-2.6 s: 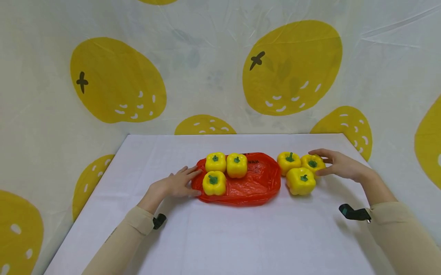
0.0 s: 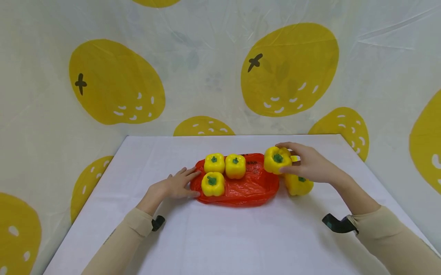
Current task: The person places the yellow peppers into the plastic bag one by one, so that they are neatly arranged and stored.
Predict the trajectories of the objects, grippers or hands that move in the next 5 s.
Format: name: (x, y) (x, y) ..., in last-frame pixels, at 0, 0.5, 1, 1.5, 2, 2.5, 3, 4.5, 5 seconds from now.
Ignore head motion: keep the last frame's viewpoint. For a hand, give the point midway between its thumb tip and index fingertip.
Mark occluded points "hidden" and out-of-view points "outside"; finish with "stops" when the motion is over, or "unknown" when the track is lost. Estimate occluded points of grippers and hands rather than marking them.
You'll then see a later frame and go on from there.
yellow bell pepper: (278, 160) (265, 168) (252, 178) (243, 183) (238, 186) stops
right hand: (282, 160) (269, 168) (256, 178) (246, 183) (241, 186) (241, 185) (250, 180) (303, 168) (304, 178)

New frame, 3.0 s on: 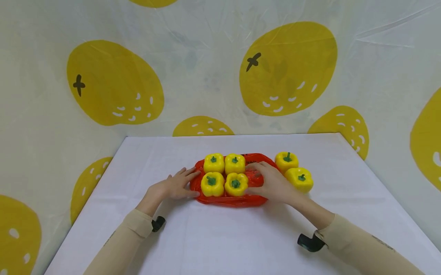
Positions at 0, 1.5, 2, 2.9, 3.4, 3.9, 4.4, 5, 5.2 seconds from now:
yellow bell pepper: (299, 180) (299, 180) (299, 180) (299, 175) (290, 164) (273, 162) (261, 163) (257, 166) (256, 166)
right hand: (250, 180) (303, 167) (304, 178) (306, 171) (297, 161) (279, 159) (266, 160) (260, 163) (260, 162)

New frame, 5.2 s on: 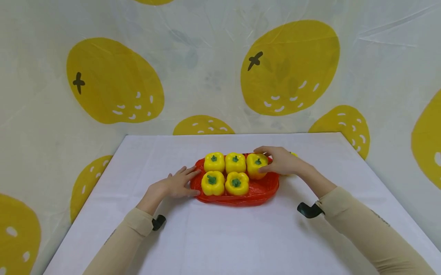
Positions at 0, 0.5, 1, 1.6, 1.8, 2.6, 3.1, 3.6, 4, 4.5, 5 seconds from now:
yellow bell pepper: (293, 156) (293, 156) (293, 156) (293, 156) (287, 164) (288, 164) (291, 164) (291, 162) (287, 161) (280, 162) (273, 169)
right hand: (261, 162) (275, 158) (291, 157) (293, 159) (292, 160) (292, 161) (295, 162) (295, 161) (292, 159) (285, 161) (276, 168)

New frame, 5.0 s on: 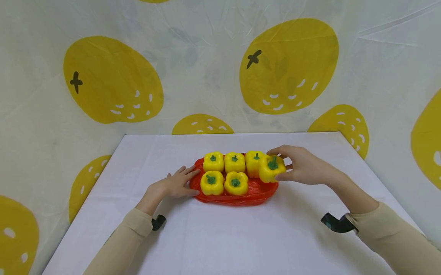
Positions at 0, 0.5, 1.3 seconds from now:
yellow bell pepper: (272, 169) (264, 176) hidden
right hand: (276, 167) (269, 174) unknown

